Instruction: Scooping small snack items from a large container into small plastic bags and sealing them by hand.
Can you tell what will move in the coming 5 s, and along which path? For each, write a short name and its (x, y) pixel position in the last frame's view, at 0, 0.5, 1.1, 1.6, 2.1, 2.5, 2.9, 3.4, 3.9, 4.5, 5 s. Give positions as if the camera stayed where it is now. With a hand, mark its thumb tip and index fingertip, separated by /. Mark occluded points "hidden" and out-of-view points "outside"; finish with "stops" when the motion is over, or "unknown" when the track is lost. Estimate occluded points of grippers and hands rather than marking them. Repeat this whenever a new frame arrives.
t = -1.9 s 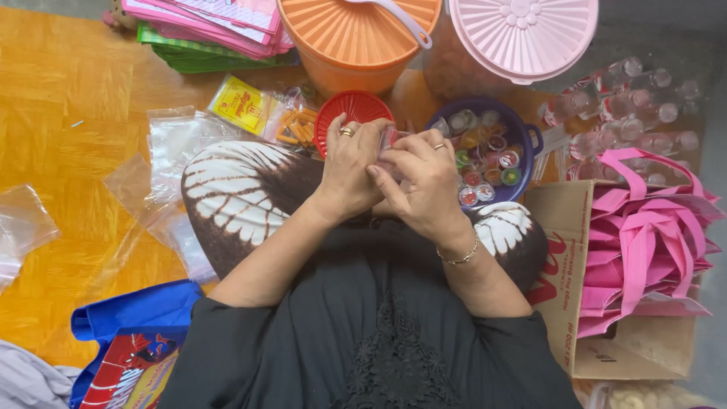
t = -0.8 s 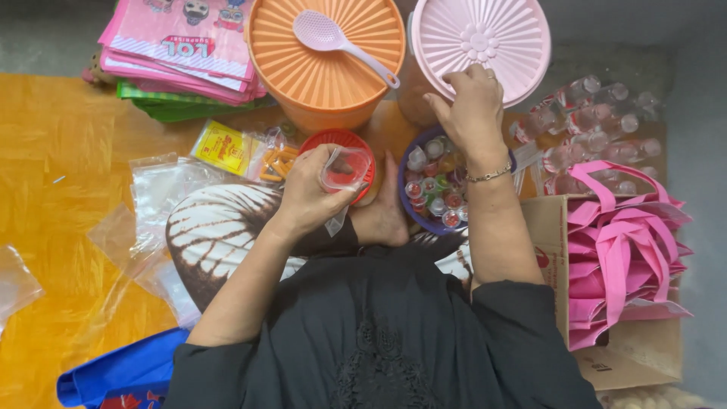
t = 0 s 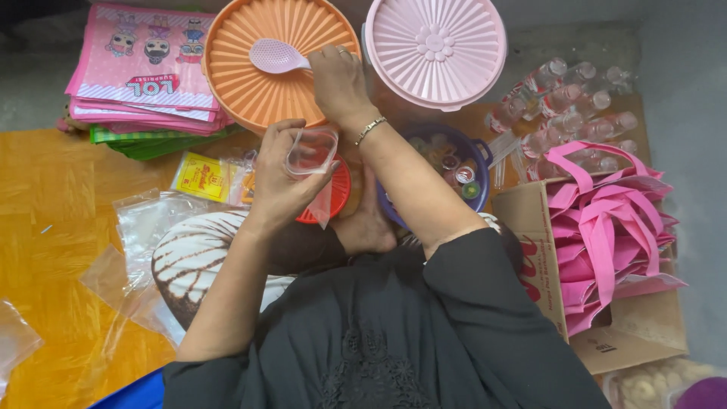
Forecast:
small clear zip bag: (312, 162) (381, 167) (373, 183) (381, 190) (374, 198) (377, 194) (400, 192) (397, 197) (410, 187) (449, 179) (418, 235)
pink plastic spoon: (299, 60) (496, 93) (464, 76) (483, 72) (476, 70) (491, 69) (463, 108) (441, 109) (434, 113) (467, 80) (321, 149)
round pink lid: (435, 43) (435, 43) (435, 43) (435, 43) (435, 43) (435, 43) (435, 43) (446, 53) (443, 56) (474, 40) (323, 59)
left hand: (332, 168)/(320, 141) (395, 181)/(391, 153) (386, 198)/(378, 166) (392, 209)/(386, 178) (391, 216)/(381, 187) (392, 215)/(382, 185) (408, 213)/(407, 180) (404, 216)/(400, 188) (414, 204)/(409, 174) (442, 187)/(443, 163) (415, 254)/(418, 222)
right hand: (323, 74)/(314, 65) (492, 102)/(502, 122) (464, 104)/(467, 99) (479, 97)/(489, 111) (478, 103)/(491, 107) (483, 102)/(488, 111) (465, 132)/(477, 100) (471, 120)/(471, 111) (464, 121)/(464, 114) (485, 102)/(487, 87) (359, 119)/(354, 124)

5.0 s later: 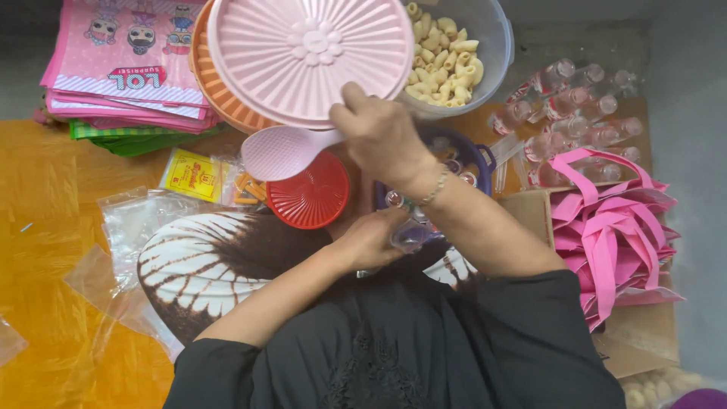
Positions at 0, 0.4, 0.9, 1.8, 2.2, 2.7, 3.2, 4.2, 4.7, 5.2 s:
small clear zip bag: (411, 234) (383, 222) (382, 207) (394, 193) (406, 189) (410, 145) (405, 167) (411, 224) (404, 192) (407, 184)
pink plastic spoon: (307, 145) (279, 148) (456, 63) (446, 94) (450, 70) (471, 77) (465, 140) (451, 199) (495, 172) (456, 164)
round pink lid: (314, 45) (279, 64) stops
left hand: (408, 253)/(412, 220) (386, 242)/(387, 209) (387, 222)/(388, 195) (399, 206)/(399, 179) (412, 204)/(409, 178) (423, 159)/(410, 132) (414, 193)/(412, 152) (405, 214)/(410, 207) (384, 183)/(406, 171) (406, 207)/(417, 173)
right hand: (350, 112)/(344, 118) (308, 158)/(296, 129) (476, 69)/(468, 63) (467, 89)/(449, 88) (471, 73)/(461, 69) (499, 77)/(486, 75) (497, 131)/(481, 125) (470, 188)/(482, 194) (454, 222)/(484, 164) (429, 184)/(438, 184)

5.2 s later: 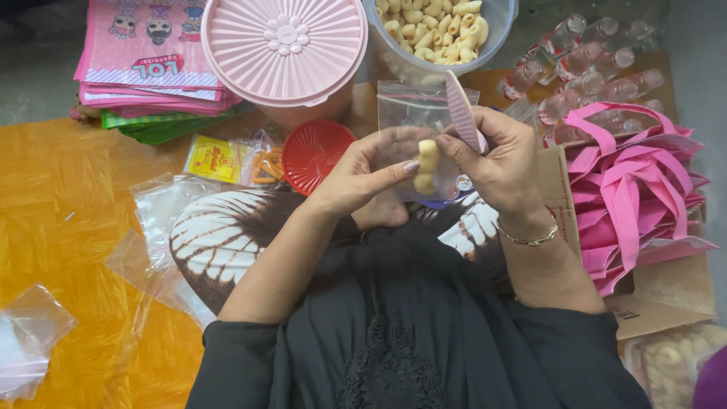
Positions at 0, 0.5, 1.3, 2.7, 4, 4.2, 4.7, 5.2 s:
small clear zip bag: (416, 142) (416, 148) (390, 114) (402, 196) (416, 115) (419, 115) (425, 98) (430, 85)
pink plastic spoon: (466, 116) (450, 136) (441, 129) (426, 156) (456, 30) (457, 45) (449, 41) (465, 22)
left hand: (416, 165)/(425, 130) (434, 174)/(429, 139) (393, 110)/(389, 101) (400, 186)/(403, 166) (435, 142)/(405, 91) (436, 142)/(410, 94) (439, 118)/(412, 77) (443, 105)/(418, 60)
right hand: (438, 140)/(448, 139) (426, 154)/(441, 146) (410, 161)/(419, 147) (418, 163)/(427, 145) (473, 29)/(461, 26) (472, 37)/(460, 39) (462, 38)/(450, 38) (486, 19)/(475, 22)

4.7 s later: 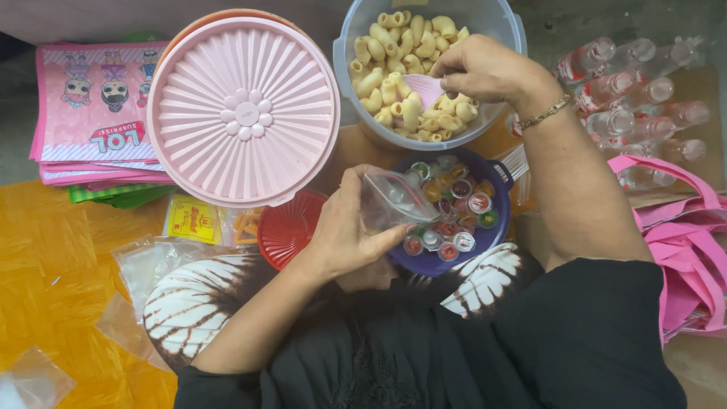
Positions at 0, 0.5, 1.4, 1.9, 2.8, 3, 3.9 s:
small clear zip bag: (393, 204) (397, 191) (415, 191) (434, 162) (445, 171) (433, 176) (396, 234)
pink plastic spoon: (436, 87) (454, 68) (501, 129) (487, 125) (590, 106) (539, 130) (472, 212)
left hand: (408, 231)/(378, 177) (413, 216)/(384, 159) (429, 217)/(412, 171) (448, 183)/(422, 134) (436, 166)/(441, 148) (425, 170)/(426, 138) (410, 283)/(417, 258)
right hand: (451, 86)/(438, 82) (479, 67)/(467, 66) (538, 122)/(513, 110) (521, 121)/(503, 112) (632, 124)/(662, 84) (499, 225)/(528, 108) (441, 272)/(445, 239)

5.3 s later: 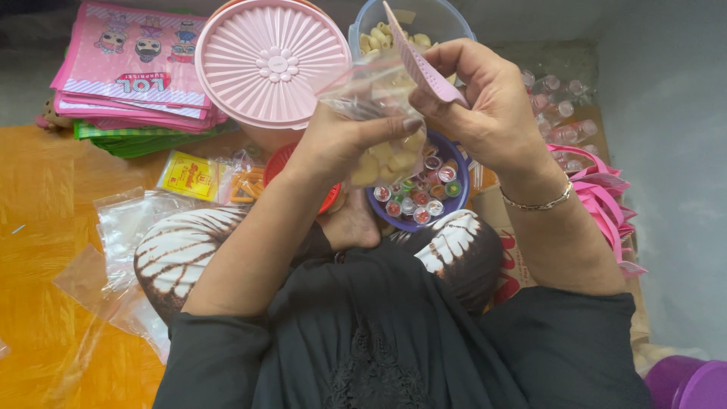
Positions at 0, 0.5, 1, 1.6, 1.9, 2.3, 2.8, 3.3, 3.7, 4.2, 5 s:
small clear zip bag: (381, 119) (377, 81) (379, 92) (389, 101) (385, 107) (395, 117) (397, 168) (394, 171) (392, 170) (369, 160) (344, 152)
pink plastic spoon: (429, 70) (417, 68) (415, 95) (424, 101) (424, 88) (441, 96) (415, 113) (423, 112) (394, 121) (400, 135) (432, 38)
left hand: (409, 127)/(401, 81) (406, 153)/(390, 81) (403, 147)/(395, 116) (404, 143)/(401, 109) (401, 140)/(398, 103) (384, 136)/(400, 111) (396, 144)/(404, 160) (384, 148)/(397, 153) (404, 204)/(370, 100) (375, 196)/(359, 145) (351, 189)/(332, 137)
right hand: (417, 101)/(420, 66) (405, 107)/(403, 101) (404, 119)/(401, 107) (428, 121)/(418, 106) (410, 133)/(414, 101) (426, 133)/(437, 126) (412, 133)/(418, 107) (430, 129)/(438, 125) (391, 136)/(410, 154) (399, 170)/(400, 148) (446, 39)/(446, 42)

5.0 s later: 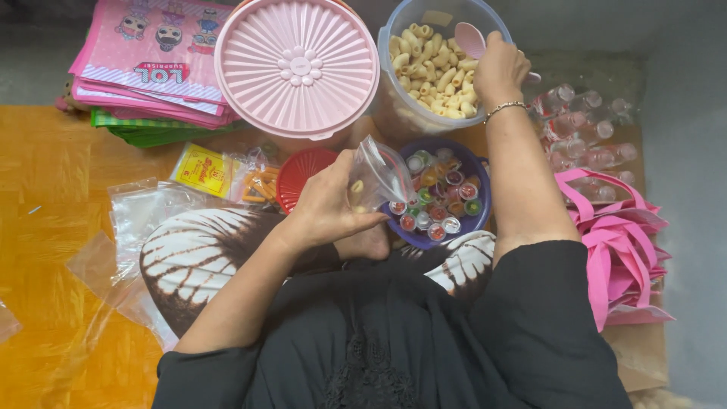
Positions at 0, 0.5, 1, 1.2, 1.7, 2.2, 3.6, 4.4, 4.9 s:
small clear zip bag: (378, 177) (381, 173) (389, 181) (396, 185) (389, 186) (391, 190) (411, 105) (436, 93) (445, 103)
pink plastic spoon: (479, 48) (459, 74) (493, 85) (485, 68) (471, 107) (472, 75) (495, 57) (518, 70) (497, 88)
left hand: (382, 217)/(367, 159) (384, 214)/(370, 161) (391, 220)/(379, 169) (396, 223)/(386, 173) (391, 226)/(381, 176) (395, 228)/(382, 182) (420, 141)/(400, 100) (444, 127)/(436, 75) (450, 143)/(443, 84)
right hand: (494, 50)/(493, 53) (473, 75)/(462, 70) (478, 95)/(493, 88) (502, 58)/(508, 61) (476, 98)/(483, 98) (490, 76)/(489, 77) (514, 68)/(501, 58) (548, 72)/(535, 64) (533, 86)/(513, 79)

